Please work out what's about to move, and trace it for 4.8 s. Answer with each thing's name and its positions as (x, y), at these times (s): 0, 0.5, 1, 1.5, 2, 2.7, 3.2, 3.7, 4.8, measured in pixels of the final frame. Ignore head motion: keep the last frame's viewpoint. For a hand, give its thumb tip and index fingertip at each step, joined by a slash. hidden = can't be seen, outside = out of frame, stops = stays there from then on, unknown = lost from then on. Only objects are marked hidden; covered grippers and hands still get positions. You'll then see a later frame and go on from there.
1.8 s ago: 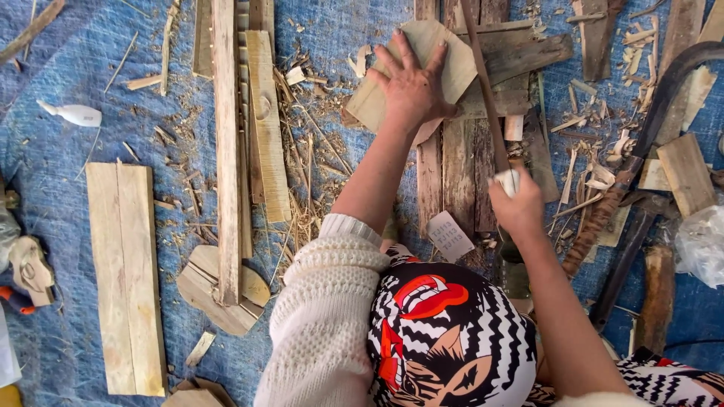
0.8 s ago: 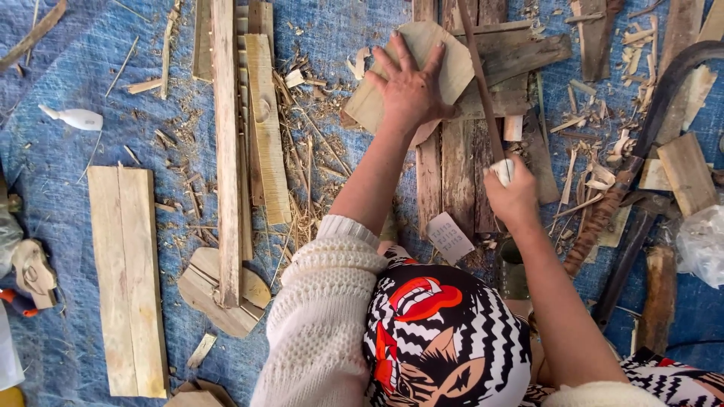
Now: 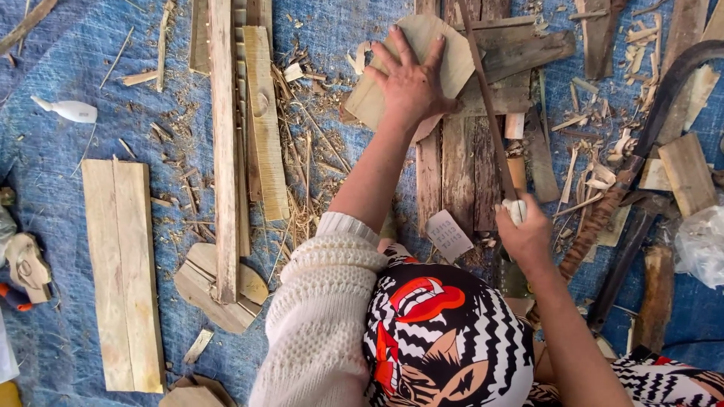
narrow hand saw with white-wrapped handle: (491, 111) (491, 105) (487, 104) (488, 95) (485, 102) (485, 83) (498, 60) (488, 68) (488, 76)
left hand: (457, 107)/(438, 36) (455, 107)/(440, 38) (456, 106)/(440, 36) (456, 109)/(442, 37) (454, 108)/(441, 36) (452, 107)/(440, 35) (447, 125)/(437, 51) (446, 129)/(456, 70) (442, 96)/(449, 45)
right hand: (500, 208)/(511, 190) (501, 201)/(517, 182) (498, 199)/(513, 181) (496, 188)/(515, 170) (494, 198)/(511, 181) (491, 174)/(512, 156) (556, 160)/(561, 135) (518, 167)/(526, 151) (494, 156)/(507, 134)

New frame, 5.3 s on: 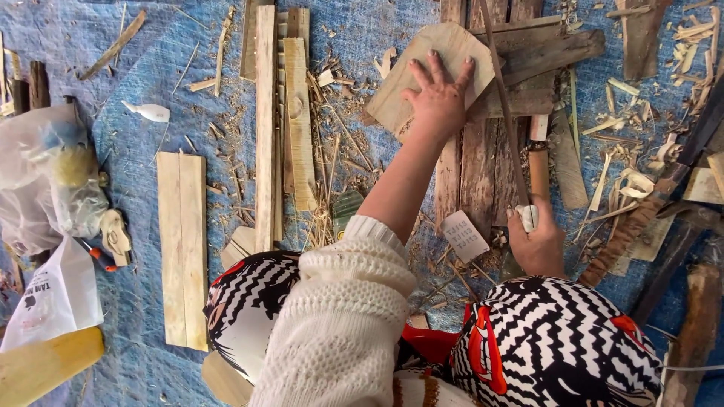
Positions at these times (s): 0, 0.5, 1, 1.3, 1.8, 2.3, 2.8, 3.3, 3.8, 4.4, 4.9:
right hand: (513, 215)/(528, 196) (513, 209)/(527, 190) (514, 209)/(527, 191) (508, 193)/(523, 174) (512, 192)/(533, 172) (516, 195)/(534, 176) (517, 203)/(534, 184) (519, 201)/(537, 184) (518, 203)/(535, 183) (521, 202)/(535, 183) (520, 206)/(535, 190)

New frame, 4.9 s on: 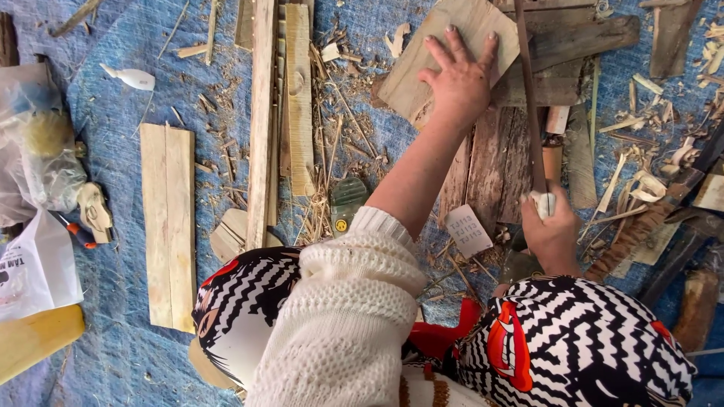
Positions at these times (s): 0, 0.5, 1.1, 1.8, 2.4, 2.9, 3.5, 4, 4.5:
narrow hand saw with white-wrapped handle: (532, 104) (531, 95) (528, 83) (538, 90) (533, 105) (535, 100) (532, 82) (533, 77) (529, 76)
right hand: (527, 198)/(544, 181) (526, 183)/(543, 165) (522, 166)/(542, 148) (531, 179)/(549, 165) (527, 198)/(545, 179) (529, 187)/(546, 170) (528, 162)/(542, 149) (526, 155)/(543, 138) (523, 154)/(544, 139)

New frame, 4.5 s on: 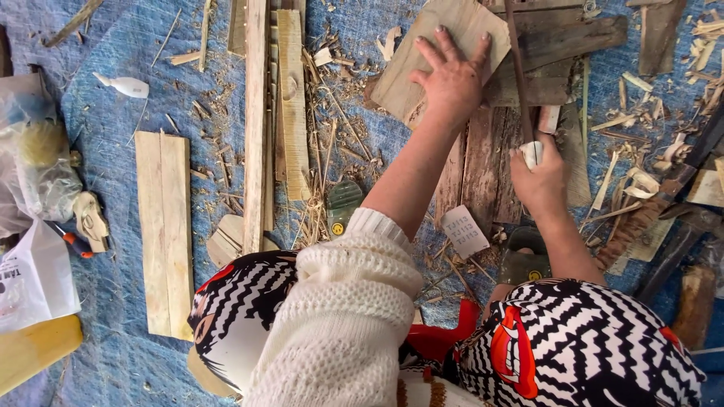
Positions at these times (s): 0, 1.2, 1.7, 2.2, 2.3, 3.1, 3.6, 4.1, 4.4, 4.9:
narrow hand saw with white-wrapped handle: (520, 78) (528, 93) (524, 107) (526, 101) (532, 99) (536, 100) (532, 106) stops
left hand: (470, 76)/(486, 32) (475, 88)/(495, 37) (476, 82)/(490, 33) (470, 80)/(492, 36) (468, 80)/(495, 37) (472, 71)/(491, 34) (472, 71)/(491, 34) (476, 70)/(492, 34) (474, 72)/(492, 33) (482, 65)/(492, 33)
right hand: (517, 155)/(538, 139) (523, 182)/(539, 169) (520, 203)/(536, 189) (523, 191)/(537, 179) (526, 193)/(540, 180) (537, 194)/(558, 173) (535, 203)/(554, 184) (530, 186)/(550, 169) (531, 194)/(549, 176) (529, 192)/(546, 175)

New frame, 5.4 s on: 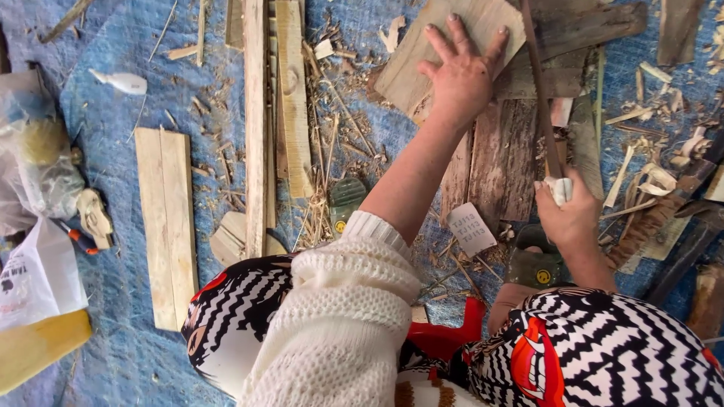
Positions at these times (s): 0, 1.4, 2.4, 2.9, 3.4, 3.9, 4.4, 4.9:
narrow hand saw with white-wrapped handle: (541, 96) (534, 100) (540, 89) (539, 92) (541, 96) (539, 88) (541, 82) (541, 73)
left hand: (487, 76)/(506, 25) (489, 81)/(503, 28) (488, 91)/(506, 29) (491, 96)/(505, 27) (481, 82)/(507, 25) (488, 88)/(508, 27) (483, 70)/(506, 27) (480, 76)/(511, 27)
right hand: (543, 186)/(561, 168) (534, 191)/(554, 174) (538, 168)/(557, 150) (533, 175)/(552, 163) (536, 182)/(556, 166) (537, 168)/(559, 150) (535, 159)/(550, 147) (534, 149)/(552, 133)

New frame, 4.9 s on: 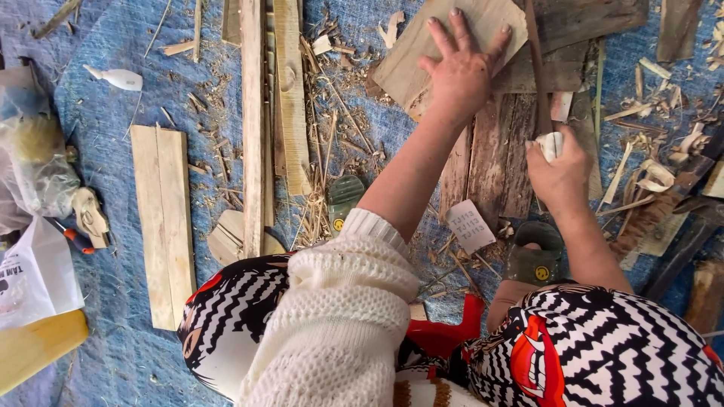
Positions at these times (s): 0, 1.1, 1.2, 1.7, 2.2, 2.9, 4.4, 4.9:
narrow hand saw with white-wrapped handle: (540, 70) (543, 118) (543, 121) (538, 127) (535, 111) (534, 118) (535, 97) (534, 90)
left hand: (477, 74)/(507, 23) (465, 65)/(493, 14) (466, 66)/(492, 14) (467, 69)/(491, 14) (469, 66)/(490, 16) (465, 66)/(491, 15) (468, 77)/(496, 14) (473, 78)/(494, 17)
right hand: (534, 147)/(551, 131) (542, 223)/(562, 208) (541, 226)/(560, 211) (538, 237)/(562, 220) (530, 208)/(546, 192) (532, 216)/(547, 198) (528, 177)/(548, 162) (528, 168)/(540, 157)

